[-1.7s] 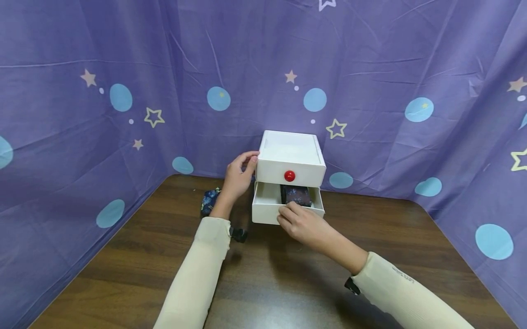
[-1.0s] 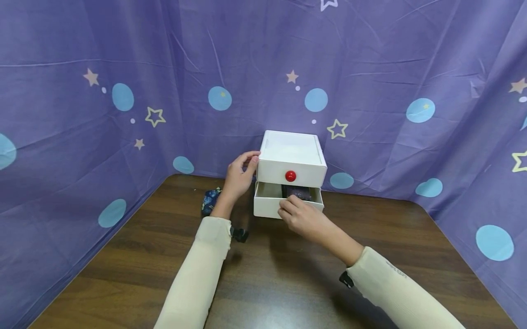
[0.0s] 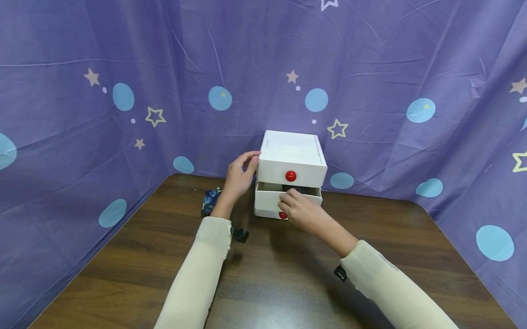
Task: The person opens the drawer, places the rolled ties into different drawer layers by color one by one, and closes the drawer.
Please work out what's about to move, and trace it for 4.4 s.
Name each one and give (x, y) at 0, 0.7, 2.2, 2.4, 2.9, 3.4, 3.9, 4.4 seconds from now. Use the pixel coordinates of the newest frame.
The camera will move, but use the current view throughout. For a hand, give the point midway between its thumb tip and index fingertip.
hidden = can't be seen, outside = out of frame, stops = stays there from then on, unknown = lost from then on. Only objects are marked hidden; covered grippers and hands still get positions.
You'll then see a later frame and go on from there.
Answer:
right hand: (278, 205) (277, 200) (276, 196) (277, 197) (282, 194) (304, 172) (320, 162) (319, 168)

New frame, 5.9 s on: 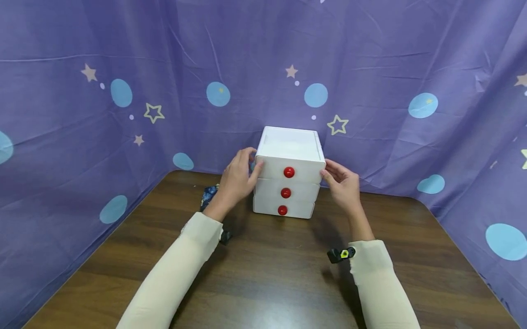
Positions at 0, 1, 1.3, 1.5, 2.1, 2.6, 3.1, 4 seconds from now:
left hand: (254, 157) (270, 214) (276, 215) (278, 216) (279, 215) (279, 214) (279, 214) (280, 218)

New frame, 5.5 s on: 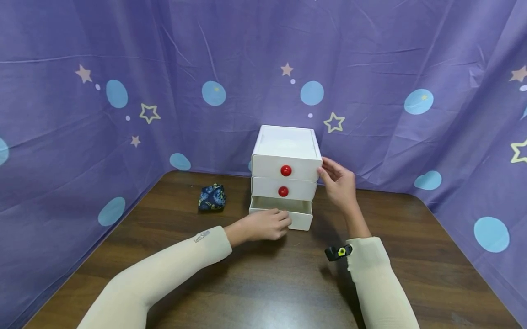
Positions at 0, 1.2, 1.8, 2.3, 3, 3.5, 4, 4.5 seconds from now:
white drawer with red knob: (281, 214) (281, 218) (280, 222) (280, 225) (280, 227) (280, 229) stops
left hand: (277, 226) (276, 236) (276, 243) (276, 247) (275, 252) (276, 258) (276, 262) (276, 265)

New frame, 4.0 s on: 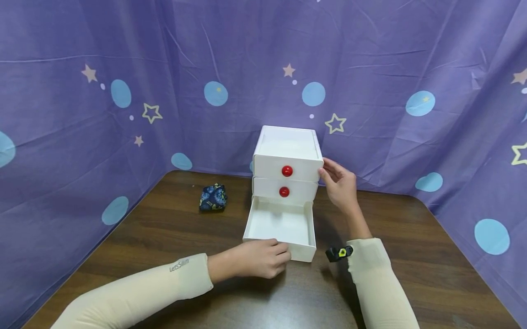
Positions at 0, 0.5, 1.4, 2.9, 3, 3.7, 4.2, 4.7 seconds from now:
rolled blue floral tie: (213, 198) (213, 198) (213, 198) (216, 197) (217, 197) (216, 186) (218, 186) (228, 189)
left hand: (276, 262) (276, 265) (255, 229) (212, 199) (212, 198) (209, 189) (211, 188) (220, 194)

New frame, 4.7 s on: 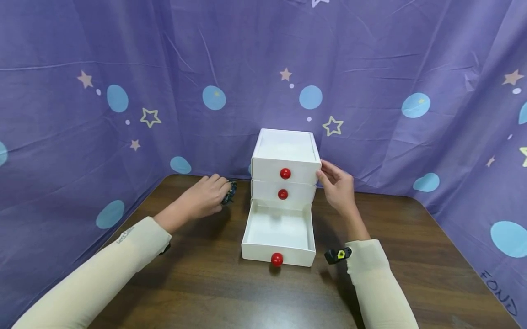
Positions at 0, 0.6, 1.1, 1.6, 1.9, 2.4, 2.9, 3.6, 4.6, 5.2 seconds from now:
rolled blue floral tie: (227, 192) (244, 197) (256, 197) (271, 200) (279, 209) (282, 215) (281, 217) (282, 222) (281, 218) (281, 218)
left hand: (219, 196) (234, 203) (246, 201) (260, 207) (269, 213) (274, 217) (276, 221) (282, 228) (287, 232) (290, 249)

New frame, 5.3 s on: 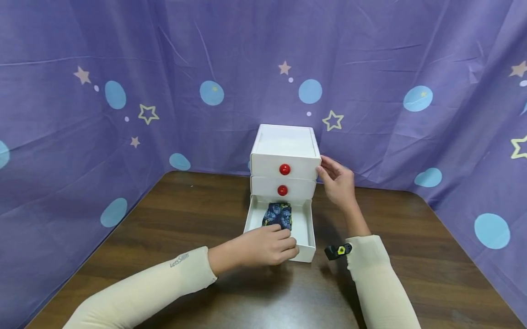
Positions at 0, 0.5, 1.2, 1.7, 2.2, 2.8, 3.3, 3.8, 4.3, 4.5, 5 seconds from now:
left hand: (288, 250) (276, 263) (275, 262) (275, 262) (276, 261) (276, 258) (275, 255) (273, 251) (274, 247) stops

